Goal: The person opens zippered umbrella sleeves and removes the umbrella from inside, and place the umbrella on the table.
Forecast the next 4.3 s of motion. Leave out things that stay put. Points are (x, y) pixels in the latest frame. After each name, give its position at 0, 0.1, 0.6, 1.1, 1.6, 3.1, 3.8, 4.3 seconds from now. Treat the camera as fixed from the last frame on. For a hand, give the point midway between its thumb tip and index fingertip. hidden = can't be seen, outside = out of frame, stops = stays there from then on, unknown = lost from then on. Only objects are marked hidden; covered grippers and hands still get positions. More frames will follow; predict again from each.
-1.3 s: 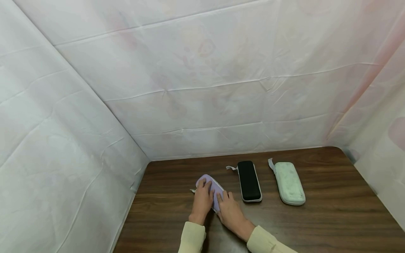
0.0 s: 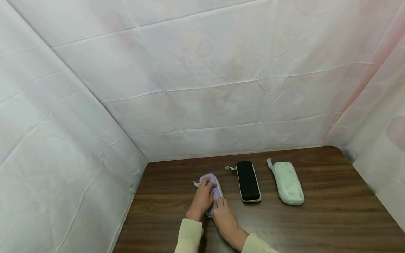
left hand: (214, 190) (214, 190) (214, 190) (214, 191) (214, 190) (213, 198) (203, 195) (197, 195)
right hand: (213, 208) (212, 208) (213, 209) (213, 207) (213, 210) (221, 202) stops

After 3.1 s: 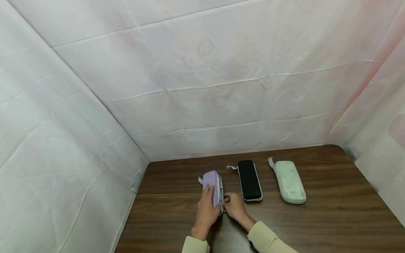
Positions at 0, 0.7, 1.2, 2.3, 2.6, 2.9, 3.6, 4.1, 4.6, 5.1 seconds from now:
left hand: (215, 198) (205, 194) (198, 194) (195, 197) stops
right hand: (223, 202) (222, 202) (222, 199) (208, 196) (208, 197) (208, 197) (208, 194) stops

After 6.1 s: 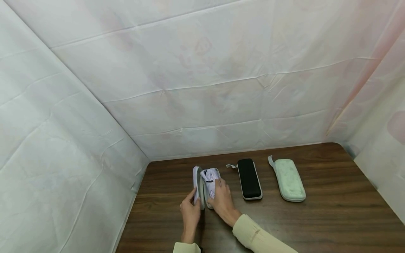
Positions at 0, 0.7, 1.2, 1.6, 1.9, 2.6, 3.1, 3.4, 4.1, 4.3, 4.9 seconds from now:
lavender zippered umbrella case: (206, 188) (205, 188) (201, 187) (195, 185) (192, 183) (188, 179) (187, 177) stops
folded lavender umbrella: (213, 186) (220, 177) (223, 176) (221, 178) (219, 179) (215, 176) (212, 174) stops
left hand: (196, 195) (190, 195) (184, 193) (179, 192) (177, 189) (173, 185) (173, 182) (173, 181) (181, 187) (186, 187) (214, 189)
right hand: (212, 191) (220, 182) (223, 181) (221, 182) (219, 184) (213, 182) (210, 181) (209, 180) (213, 178) (217, 177) (229, 170)

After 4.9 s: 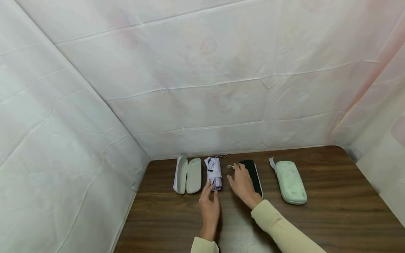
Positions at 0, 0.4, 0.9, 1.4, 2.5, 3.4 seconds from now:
left hand: (215, 189) (230, 190) (243, 191) (252, 193) (258, 198) (253, 203)
right hand: (230, 171) (239, 169) (247, 168) (252, 168) (256, 165) (255, 165)

